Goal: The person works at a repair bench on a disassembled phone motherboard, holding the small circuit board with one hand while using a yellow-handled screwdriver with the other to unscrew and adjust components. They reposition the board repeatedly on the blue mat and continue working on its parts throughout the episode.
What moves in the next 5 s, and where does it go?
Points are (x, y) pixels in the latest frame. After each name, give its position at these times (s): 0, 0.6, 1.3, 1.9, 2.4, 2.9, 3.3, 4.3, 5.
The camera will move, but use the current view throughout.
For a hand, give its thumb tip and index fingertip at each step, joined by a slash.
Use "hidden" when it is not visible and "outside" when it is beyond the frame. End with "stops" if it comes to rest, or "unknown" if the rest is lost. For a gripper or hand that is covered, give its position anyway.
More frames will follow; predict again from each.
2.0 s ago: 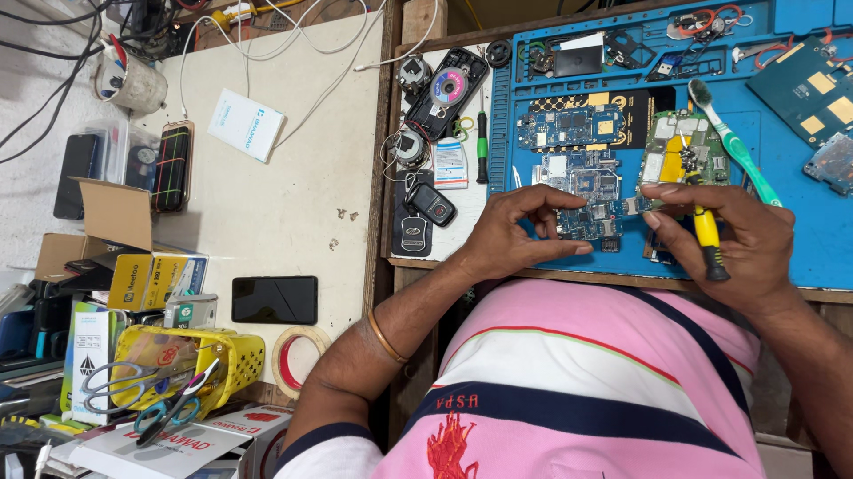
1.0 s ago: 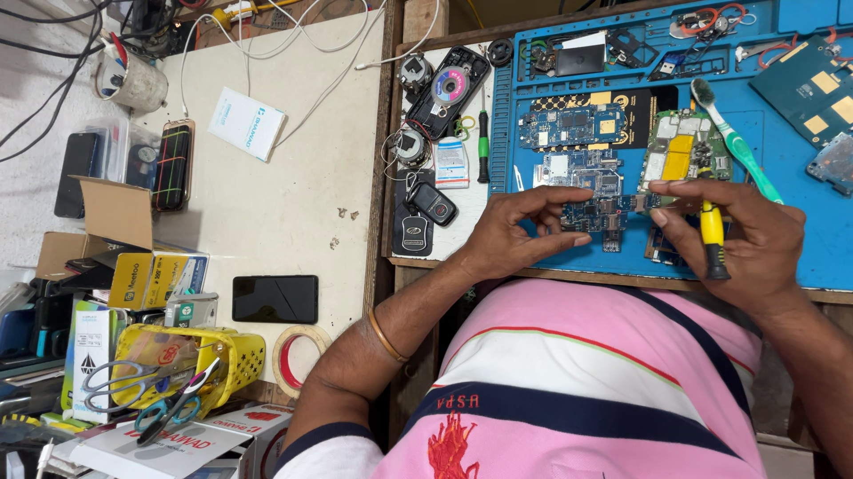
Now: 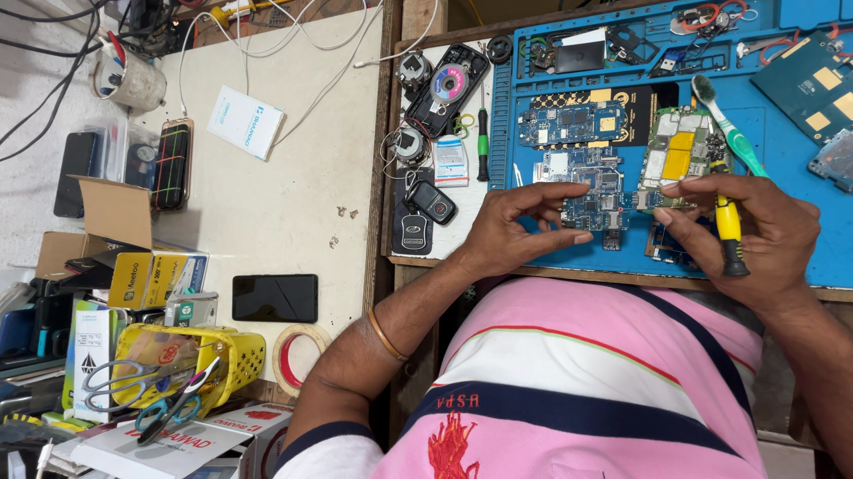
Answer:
yellow-handled screwdriver: (726, 217) (727, 219) (749, 216) (667, 253) (668, 254) (676, 262) (674, 263) stops
right hand: (668, 212)/(691, 186) (668, 215)/(692, 189) (704, 203)/(707, 175) (636, 261)/(633, 223) (638, 255)/(633, 228) (646, 260)/(638, 235) (645, 262)/(637, 240) (642, 260)/(635, 234) (638, 262)/(631, 240)

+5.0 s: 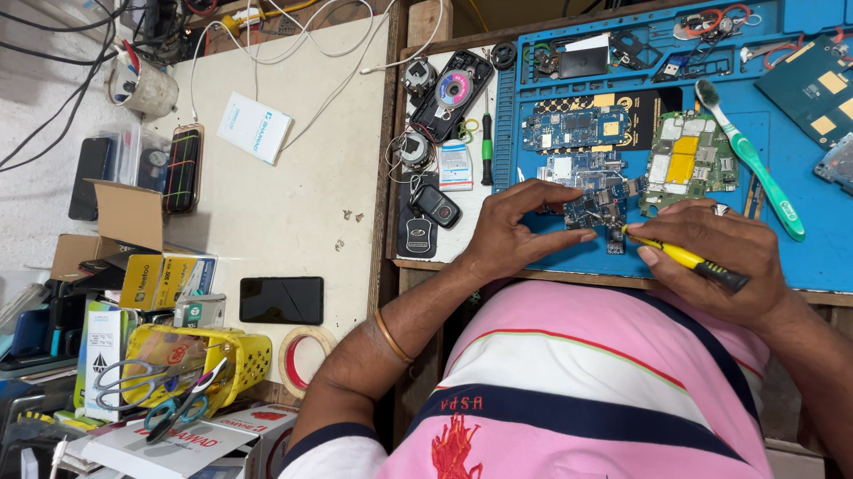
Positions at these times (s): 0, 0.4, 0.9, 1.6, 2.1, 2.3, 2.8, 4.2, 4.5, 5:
yellow-handled screwdriver: (676, 253) (676, 251) (676, 252) (674, 250) (682, 242) (675, 243) (662, 250) (688, 238) stops
right hand: (645, 254)/(638, 232) (645, 252)/(639, 229) (644, 252)/(638, 227) (642, 249)/(635, 227) (651, 241)/(645, 216) (647, 241)/(641, 217) (637, 247)/(631, 224) (661, 233)/(656, 215) (663, 228)/(662, 208) (661, 230)/(663, 209)

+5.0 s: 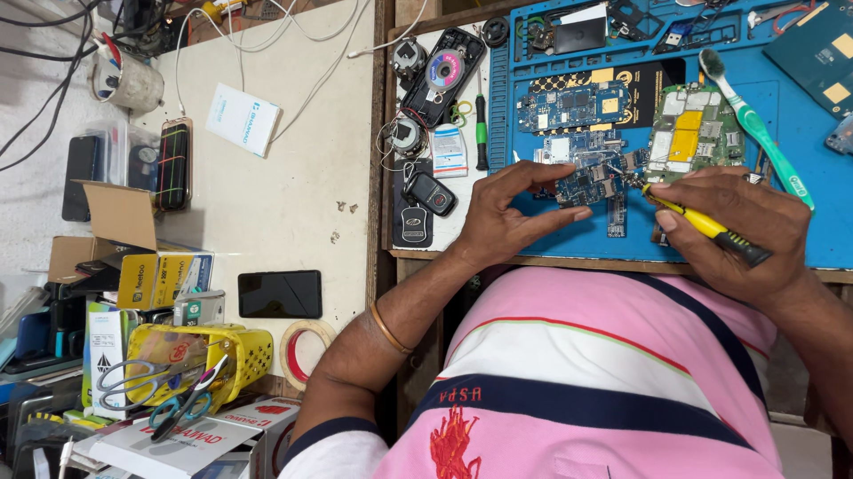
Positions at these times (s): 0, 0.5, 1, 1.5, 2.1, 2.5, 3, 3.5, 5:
yellow-handled screwdriver: (696, 220) (693, 222) (691, 217) (696, 219) (693, 225) (683, 231) (678, 234) (688, 231) (689, 213)
right hand: (664, 214)/(666, 192) (663, 217)/(661, 194) (663, 214)/(661, 193) (666, 214)/(661, 193) (665, 223)/(659, 200) (655, 231)/(648, 208) (650, 236)/(644, 211) (657, 228)/(649, 208) (660, 211)/(653, 190)

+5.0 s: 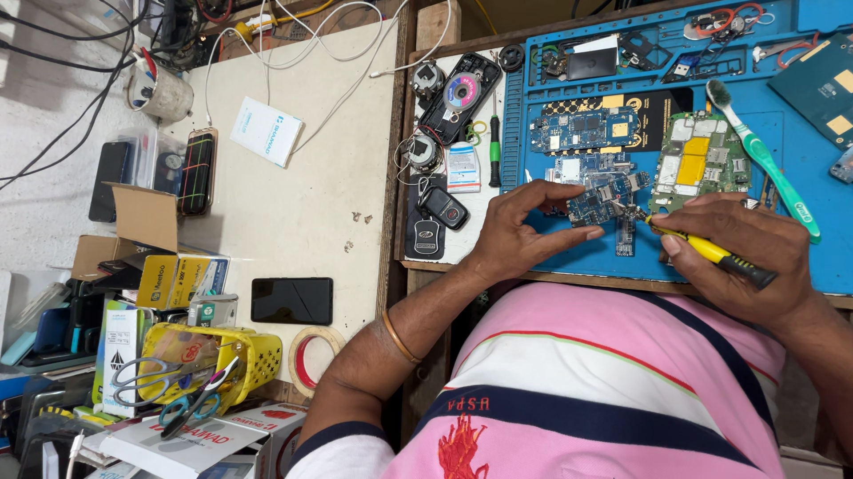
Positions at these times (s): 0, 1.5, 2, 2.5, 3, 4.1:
small blue phone motherboard: (606, 200) (589, 177) (600, 178) (601, 179) (607, 180) (613, 191)
yellow-handled screwdriver: (698, 245) (717, 235) (663, 391) (680, 297) (693, 229) (726, 180)
left hand: (589, 237)/(580, 191) (576, 210)/(567, 168) (584, 209)/(576, 169) (586, 210)/(579, 168) (585, 210)/(585, 165) (587, 214)/(594, 182)
right hand: (670, 241)/(663, 221) (680, 228)/(667, 212) (697, 419)/(659, 412) (681, 466)/(682, 469) (646, 249)/(636, 232) (687, 188)/(684, 184)

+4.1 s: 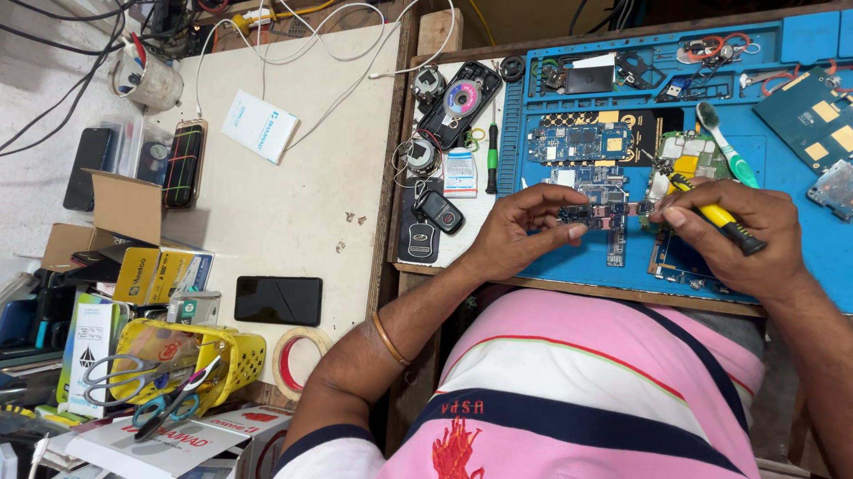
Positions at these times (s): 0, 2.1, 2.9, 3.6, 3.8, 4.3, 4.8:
small blue phone motherboard: (601, 213) (621, 208) (626, 211) (629, 219) (621, 226) (618, 222) (614, 217)
yellow-handled screwdriver: (709, 209) (716, 197) (721, 197) (724, 202) (715, 207) (713, 205) (718, 200)
left hand: (575, 234)/(583, 203) outside/(526, 429) (533, 184)/(554, 214) (553, 196)/(571, 208) (560, 199)/(564, 215) (543, 203)/(564, 218) (579, 236)/(584, 196)
right hand: (672, 215)/(668, 210) (679, 200)/(676, 199) (685, 201)/(684, 207) (689, 207)/(687, 211) (682, 213)/(679, 217) (679, 207)/(673, 216) (684, 201)/(679, 208)

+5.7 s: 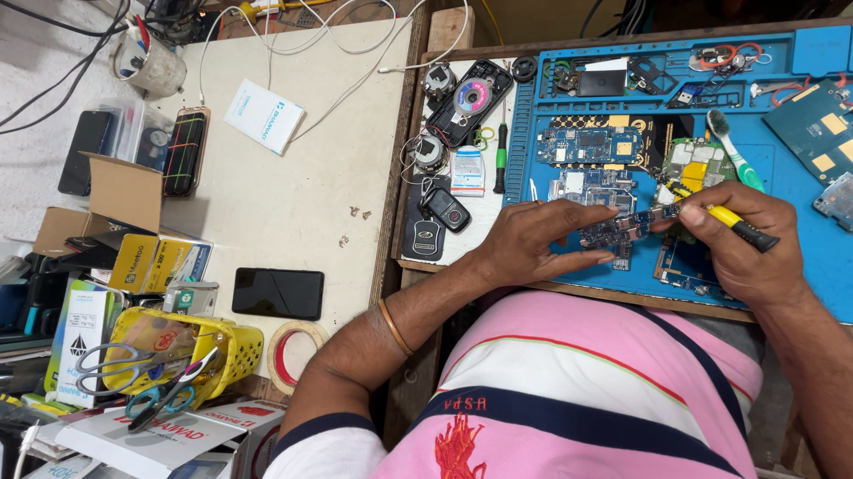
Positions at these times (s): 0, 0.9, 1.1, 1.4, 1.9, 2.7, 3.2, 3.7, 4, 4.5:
small blue phone motherboard: (622, 229) (623, 226) (623, 231) (624, 234) (621, 228) (608, 215) (612, 220) (614, 215) (615, 220) (609, 231)
left hand: (606, 263)/(614, 209) (603, 262)/(612, 204) (604, 266)/(613, 206) (604, 274)/(606, 215) (601, 266)/(600, 211) (591, 250)/(594, 201) (592, 256)/(595, 205) (595, 250)/(602, 196) (596, 251)/(606, 209) (592, 257)/(597, 229)
right hand: (687, 212)/(678, 218) (689, 210)/(682, 218) (689, 214)/(682, 218) (688, 215)/(683, 220) (687, 212)/(683, 215) (684, 213)/(680, 212) (685, 212)/(680, 211) (685, 210)/(682, 208) (682, 210)/(681, 210) (670, 220)/(666, 215)

